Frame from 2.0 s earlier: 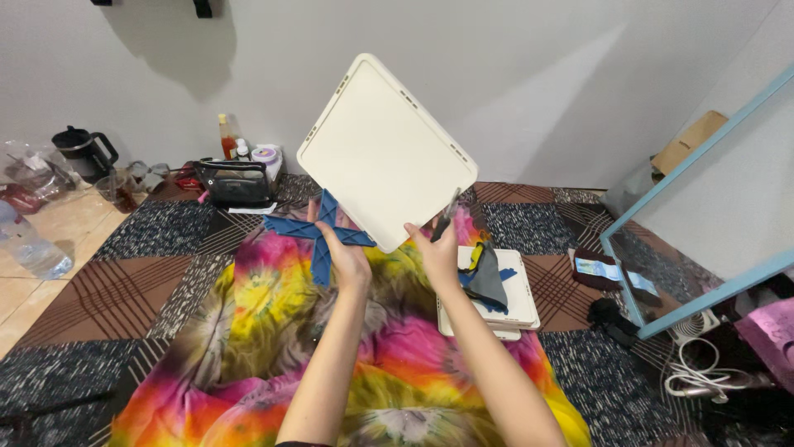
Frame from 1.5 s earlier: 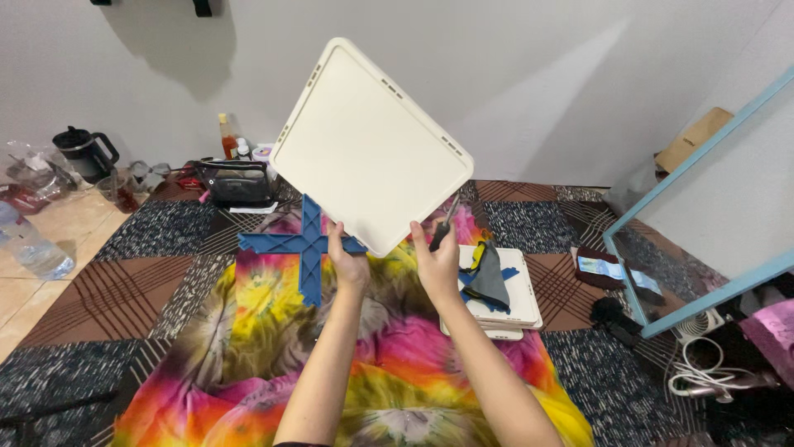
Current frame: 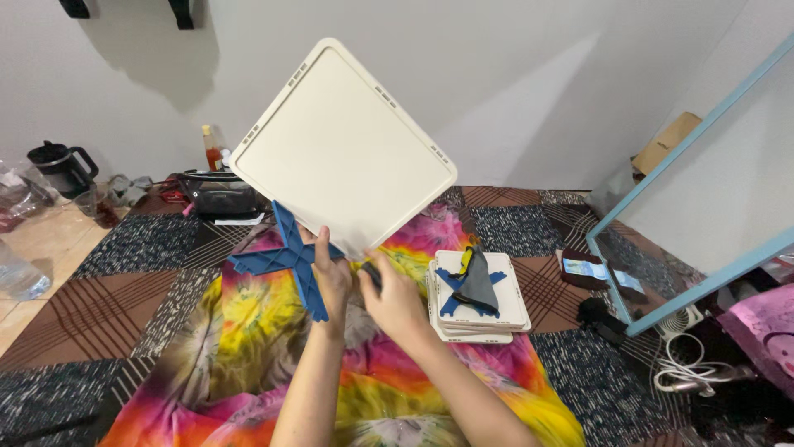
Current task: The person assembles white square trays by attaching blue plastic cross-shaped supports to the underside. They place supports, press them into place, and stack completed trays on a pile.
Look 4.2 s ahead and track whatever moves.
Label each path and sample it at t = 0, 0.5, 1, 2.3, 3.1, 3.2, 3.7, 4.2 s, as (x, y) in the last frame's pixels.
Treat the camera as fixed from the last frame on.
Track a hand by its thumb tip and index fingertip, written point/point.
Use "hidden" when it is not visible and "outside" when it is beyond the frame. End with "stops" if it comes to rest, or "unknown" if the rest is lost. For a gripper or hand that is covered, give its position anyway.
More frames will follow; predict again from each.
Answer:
white square tray: (342, 149) (370, 139) (358, 185) (357, 193) (352, 191) (352, 188) (369, 185) (356, 186)
blue plastic cross support: (295, 257) (360, 246) (368, 289) (344, 292) (343, 298) (344, 295) (356, 287) (341, 301)
black-handled screwdriver: (370, 271) (443, 219) (433, 224) hidden (446, 237) (455, 229) (454, 231) (385, 299)
left hand: (338, 237)/(316, 224) (355, 263)/(344, 221) (317, 232)/(331, 221) (278, 255)/(297, 230) (264, 244)/(288, 213) (265, 244)/(288, 212) (312, 247)/(333, 224) (304, 251)/(317, 228)
right hand: (365, 275)/(370, 255) (413, 218)/(430, 225) (412, 229)/(418, 225) (340, 288)/(331, 273) (422, 230)/(441, 227) (421, 230)/(443, 222) (427, 225)/(442, 231) (381, 304)/(380, 286)

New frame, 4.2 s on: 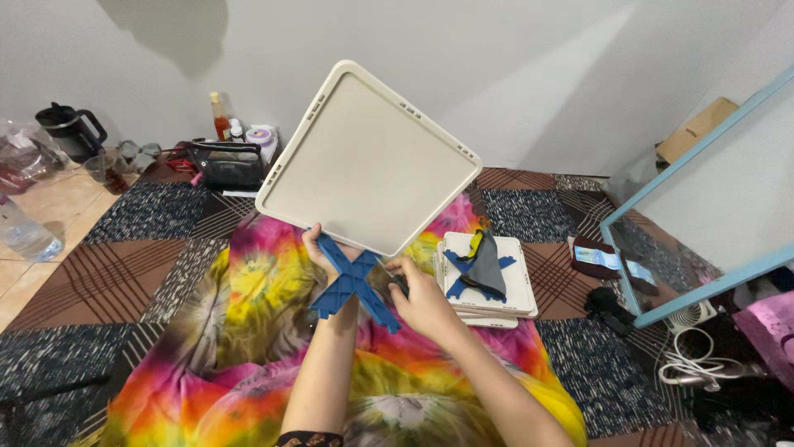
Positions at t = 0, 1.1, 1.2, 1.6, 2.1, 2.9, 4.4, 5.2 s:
white square tray: (368, 161) (350, 187) (357, 194) (367, 254) (370, 284) stops
blue plastic cross support: (351, 278) (342, 273) (349, 275) (365, 285) (373, 306) (380, 304) stops
blue plastic cross support: (474, 272) (474, 272) (474, 272) (474, 272) (474, 272) (474, 272) (477, 265) (436, 241)
grey and yellow cloth: (484, 264) (484, 264) (484, 264) (484, 264) (484, 264) (484, 264) (513, 269) (511, 262)
black-handled screwdriver: (396, 278) (429, 242) (424, 248) (420, 280) (418, 302) (394, 307) (541, 277) hidden
left hand: (314, 226)/(328, 204) (310, 242)/(318, 223) (318, 246)/(328, 229) (332, 280)/(324, 271) (347, 306)/(348, 306) (377, 318)/(371, 322) (472, 286)/(460, 277) (436, 261)/(436, 251)
right hand: (391, 283)/(391, 265) (415, 245)/(415, 240) (408, 248)/(409, 243) (408, 279)/(409, 279) (405, 297)/(415, 294) (391, 310)/(394, 305) (531, 285)/(539, 281) (511, 278)/(522, 267)

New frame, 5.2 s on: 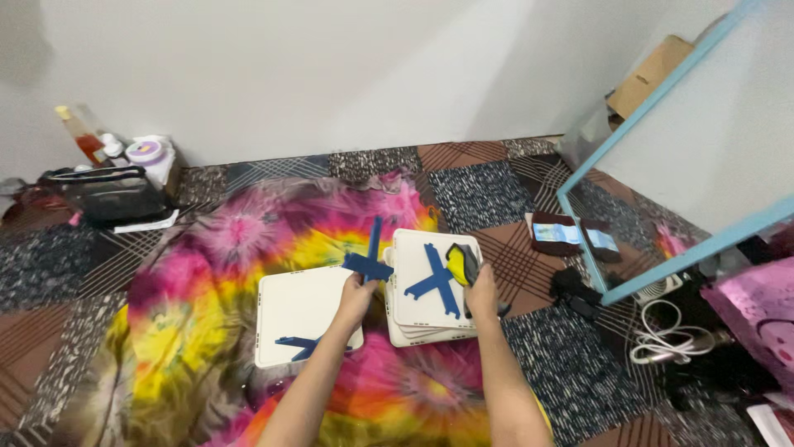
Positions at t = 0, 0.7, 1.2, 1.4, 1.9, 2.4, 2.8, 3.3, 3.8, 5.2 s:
blue plastic cross support: (370, 264) (282, 302) (260, 323) (264, 322) (290, 330) (283, 325) (294, 340) (279, 341) (246, 354) (235, 346)
grey and yellow cloth: (464, 267) (304, 321) (282, 322) (279, 343) (290, 350) (278, 355) (303, 301) (290, 318) (299, 341) (356, 318)
left hand: (377, 281)/(377, 267) (251, 304)/(310, 284) (211, 334)/(288, 301) (207, 342)/(288, 306) (232, 339)/(302, 304) (230, 333)/(292, 301) (238, 346)/(303, 308) (217, 351)/(287, 306) (197, 353)/(267, 307) (179, 349)/(203, 299)
right hand: (467, 282)/(477, 267) (308, 346)/(310, 310) (284, 358)/(277, 327) (288, 384)/(276, 347) (299, 385)/(289, 349) (290, 391)/(277, 356) (299, 333)/(303, 296) (281, 354)/(289, 318) (300, 369)/(292, 338) (365, 320)/(380, 295)

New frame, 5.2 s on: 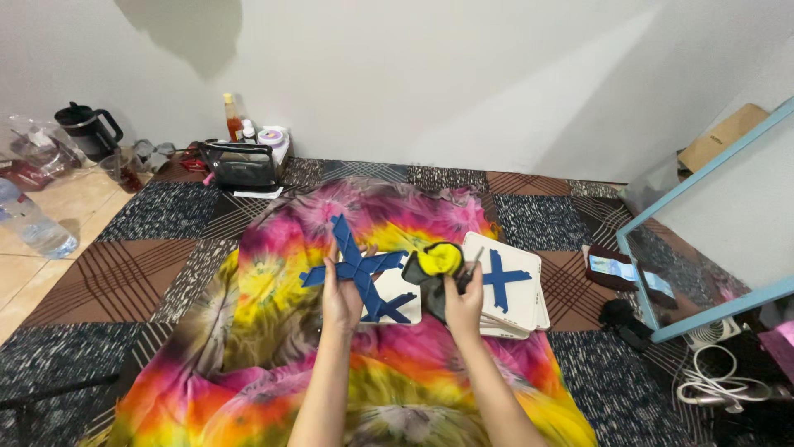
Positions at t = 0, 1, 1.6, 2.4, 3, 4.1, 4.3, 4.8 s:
blue plastic cross support: (355, 268) (371, 285) (378, 279) (372, 290) (374, 270) (381, 273) (378, 273) (375, 279)
grey and yellow cloth: (438, 273) (374, 256) (424, 279) (385, 300) (396, 308) (396, 283) (400, 288) (434, 283)
black-handled screwdriver: (471, 267) hidden (456, 245) (377, 271) (378, 273) (407, 253) (399, 260) (462, 230)
left hand: (321, 259)/(333, 233) (331, 272)/(365, 252) (316, 264)/(383, 239) (342, 258)/(381, 263) (330, 254)/(373, 239) (342, 264)/(384, 245) (338, 265)/(379, 246) (321, 262)/(378, 238)
right hand: (444, 278)/(457, 261) (383, 273)/(381, 247) (447, 243)/(451, 234) (375, 281)/(376, 264) (379, 280)/(383, 265) (399, 254)/(411, 247) (398, 266)/(403, 250) (430, 232)/(448, 232)

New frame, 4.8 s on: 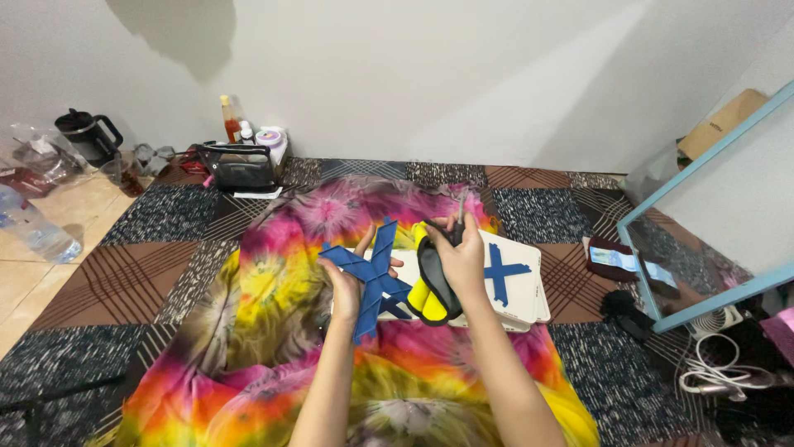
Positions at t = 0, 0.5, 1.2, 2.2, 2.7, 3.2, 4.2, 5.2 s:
blue plastic cross support: (375, 276) (373, 277) (375, 264) (359, 265) (349, 262) (342, 259) (359, 259) (366, 262)
grey and yellow cloth: (433, 278) (389, 284) (431, 304) (391, 327) (371, 358) (375, 347) (396, 346) (422, 314)
black-handled screwdriver: (459, 225) (399, 232) (376, 282) (400, 303) (385, 302) (385, 292) (417, 292) (451, 285)
left hand: (321, 259)/(376, 235) (356, 255)/(380, 260) (329, 256)/(367, 232) (303, 255)/(357, 224) (298, 269)/(333, 222) (296, 269)/(314, 225) (294, 263)/(357, 209) (302, 246)/(374, 214)
right hand: (427, 227)/(446, 227) (375, 240)/(389, 236) (383, 292)/(383, 278) (397, 303)/(398, 293) (369, 311)/(380, 300) (369, 299)/(380, 292) (396, 299)/(409, 297) (428, 279)/(435, 276)

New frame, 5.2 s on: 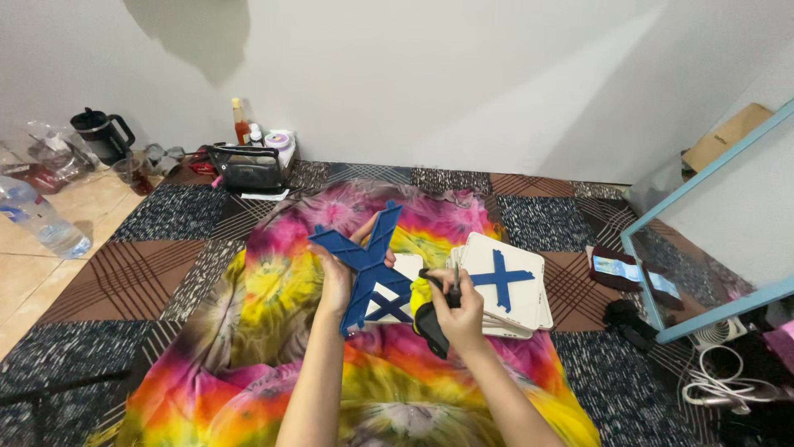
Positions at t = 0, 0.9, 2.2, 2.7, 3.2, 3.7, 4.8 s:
white square tray: (385, 287) (385, 287) (385, 287) (385, 287) (385, 287) (378, 291) (354, 292)
blue plastic cross support: (390, 307) (390, 307) (390, 307) (390, 307) (390, 307) (386, 310) (333, 300)
blue plastic cross support: (370, 264) (349, 261) (361, 285) (369, 284) (405, 254) (435, 249) (433, 277)
grey and yellow cloth: (429, 315) (457, 295) (470, 258) stops
black-handled screwdriver: (454, 289) (467, 256) (394, 291) (402, 294) (446, 252) (471, 246) (458, 271)
left hand: (308, 246)/(379, 217) (286, 252)/(345, 219) (338, 275)/(356, 277) (357, 272)/(355, 269) (378, 289)/(363, 276) (375, 304)/(374, 305) (357, 319)/(340, 324)
right hand: (431, 283)/(439, 279) (459, 259)/(469, 252) (376, 313)/(387, 287) (396, 312)/(395, 283) (425, 255)/(436, 253) (448, 247)/(460, 246) (442, 272)/(454, 272)

